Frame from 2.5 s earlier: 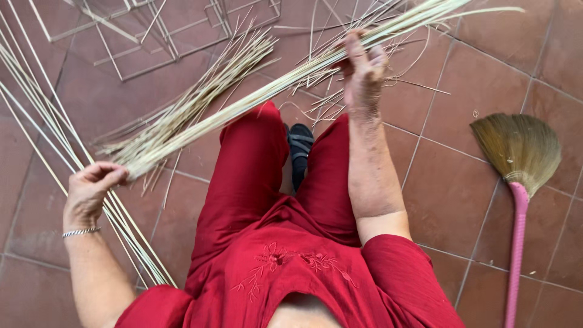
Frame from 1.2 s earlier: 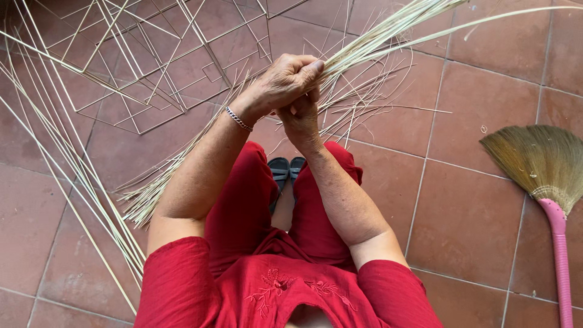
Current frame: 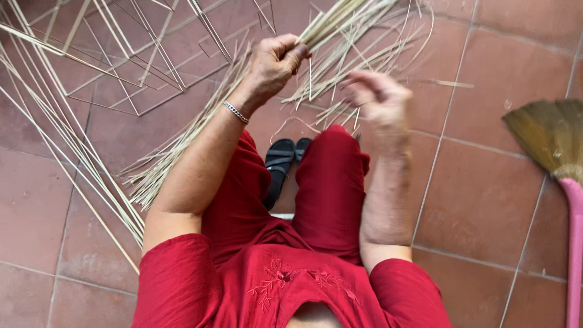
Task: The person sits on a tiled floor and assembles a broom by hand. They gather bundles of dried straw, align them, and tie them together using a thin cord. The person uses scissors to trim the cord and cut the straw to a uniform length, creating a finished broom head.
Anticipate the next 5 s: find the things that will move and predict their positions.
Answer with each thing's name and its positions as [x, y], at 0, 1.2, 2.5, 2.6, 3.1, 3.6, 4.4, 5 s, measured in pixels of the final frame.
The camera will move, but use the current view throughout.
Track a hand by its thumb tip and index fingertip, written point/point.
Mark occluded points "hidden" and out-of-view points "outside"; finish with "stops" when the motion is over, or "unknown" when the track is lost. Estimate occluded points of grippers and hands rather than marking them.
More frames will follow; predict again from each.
long bundle of pale straw strips: [290, 50] [332, 142] [317, 162] [316, 162] [312, 163] [312, 161] [307, 166] [307, 168]
black scissors: hidden [352, 183] [355, 173] [355, 172] [351, 173] [346, 176] [342, 178] [340, 177]
left hand: [305, 47]/[309, 55] [343, 144]/[343, 145] [325, 164]/[323, 166] [325, 164]/[322, 166] [320, 165]/[318, 167] [320, 163]/[322, 161] [315, 167]/[317, 166] [311, 169]/[314, 170]
right hand: [353, 85]/[352, 74] [336, 195]/[351, 189] [339, 185]/[336, 182] [339, 184]/[336, 181] [337, 181]/[333, 183] [327, 187]/[331, 189] [325, 186]/[327, 190] [327, 183]/[323, 187]

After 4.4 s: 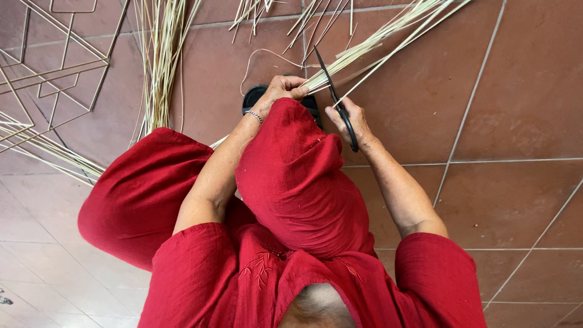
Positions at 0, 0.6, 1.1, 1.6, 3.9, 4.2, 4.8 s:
long bundle of pale straw strips: [299, 90] [301, 91] [300, 97] [300, 103] hidden hidden outside
black scissors: [337, 100] [335, 100] [332, 106] [329, 109] [377, 84] stops
left hand: [307, 88]/[312, 83] [306, 92]/[311, 89] [303, 96]/[309, 94] [304, 102]/[310, 101] unknown
right hand: [327, 109]/[335, 109] [328, 105]/[330, 106] [323, 112]/[328, 115] [324, 112]/[323, 119] [323, 44]/[330, 38] [327, 33]/[335, 30] [349, 16]/[360, 20]

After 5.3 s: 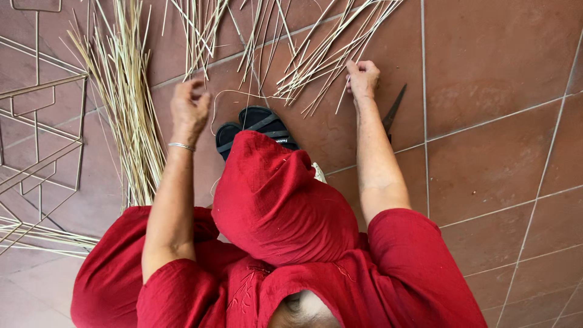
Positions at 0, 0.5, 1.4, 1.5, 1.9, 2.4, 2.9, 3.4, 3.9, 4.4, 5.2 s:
small bunch of thin straw strips: [357, 56] [350, 61] [297, 68] [286, 65] [247, 64] [255, 72] [283, 66] [283, 52] [239, 62] [242, 66] [237, 72]
left hand: [206, 95]/[200, 82] [241, 106]/[237, 93] [296, 87]/[295, 82] [289, 82]/[292, 82] [252, 75]/[258, 73] [262, 90]/[263, 88] [295, 74]/[302, 74] [297, 60]/[302, 59] [247, 57]/[254, 59] [249, 67]/[257, 70] [243, 77]/[247, 73]
right hand: [347, 63]/[351, 67] [345, 70]/[353, 72] [289, 104]/[295, 97] [286, 109]/[290, 99] [347, 54]/[348, 65] [352, 56]/[360, 56] [341, 67]/[345, 62] [332, 85]/[333, 82] [336, 98]/[344, 94] [339, 96]/[341, 96] [365, 67]/[374, 60]

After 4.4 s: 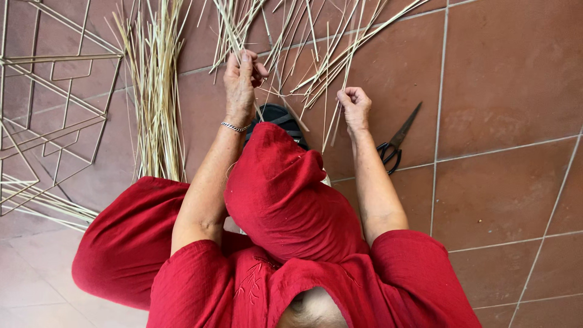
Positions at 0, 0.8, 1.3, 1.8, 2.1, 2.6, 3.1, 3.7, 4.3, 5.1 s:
small bunch of thin straw strips: [239, 50] [233, 56] [234, 49] [221, 41] [179, 41] [83, 89] [59, 68] [64, 42] outside [74, 10]
left hand: [246, 52]/[254, 55] [239, 62]/[244, 57] [241, 65]/[247, 61] [226, 59]/[237, 52] [189, 59]/[201, 46] [102, 112]/[104, 92] [107, 115]/[112, 103] [65, 104]/[74, 98] [120, 151]/[98, 144] [127, 163]/[119, 156]
right hand: [339, 91]/[342, 92] [369, 63]/[379, 56] [353, 13]/[355, 16] outside outside [56, 55]/[46, 29] [61, 73]/[63, 71] [59, 47]/[67, 49] outside outside

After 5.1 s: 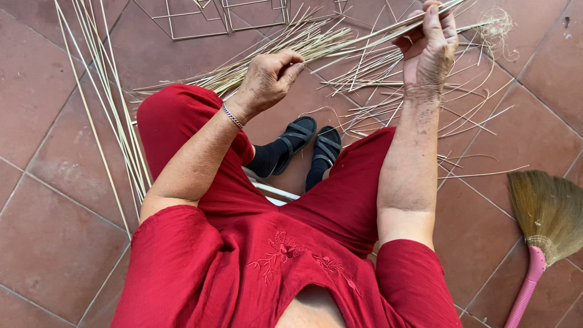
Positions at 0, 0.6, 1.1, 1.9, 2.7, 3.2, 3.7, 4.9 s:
small bunch of thin straw strips: [410, 25] [379, 20] [380, 3] [369, 19] [355, 21] [364, 23] [345, 50] [396, 16]
left hand: [302, 67]/[304, 59] [299, 68]/[304, 64] [303, 63]/[306, 68] [306, 60]/[316, 59] [239, 19]/[267, 30] [300, 46]/[300, 46] [245, 80]/[239, 64] [243, 268]/[251, 274]
right hand: [435, 9]/[429, 6] [375, 17]/[373, 13] [365, 12]/[362, 10] [355, 23]/[352, 22] [330, 31]/[327, 28] [359, 25]/[356, 13] [450, 27]/[435, 24] [485, 3]/[474, 8]

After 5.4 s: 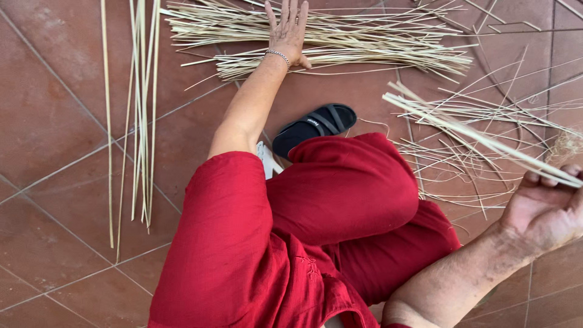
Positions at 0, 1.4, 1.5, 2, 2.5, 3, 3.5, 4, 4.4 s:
thick bundle of straw strips: [319, 41] [357, 77] [388, 83] [566, 158] [529, 131] [499, 114] [501, 104] [501, 113] [440, 71]
small bunch of thin straw strips: [501, 149] [544, 167] [562, 174] hidden hidden hidden hidden hidden hidden
left hand: [310, 69]/outside [334, 94]/[326, 86] [351, 102]/[348, 92] [471, 157]/[529, 110] [491, 116]/[497, 98] [457, 113]/[485, 59] [470, 101]/[487, 63] [452, 97]/[452, 82] [442, 65]/[437, 62]
right hand: outside/[571, 189] outside outside/[578, 155] outside [553, 141]/[562, 124] [471, 128]/[507, 99] [474, 113]/[525, 85] [544, 102]/[532, 83] [449, 146]/[493, 142]

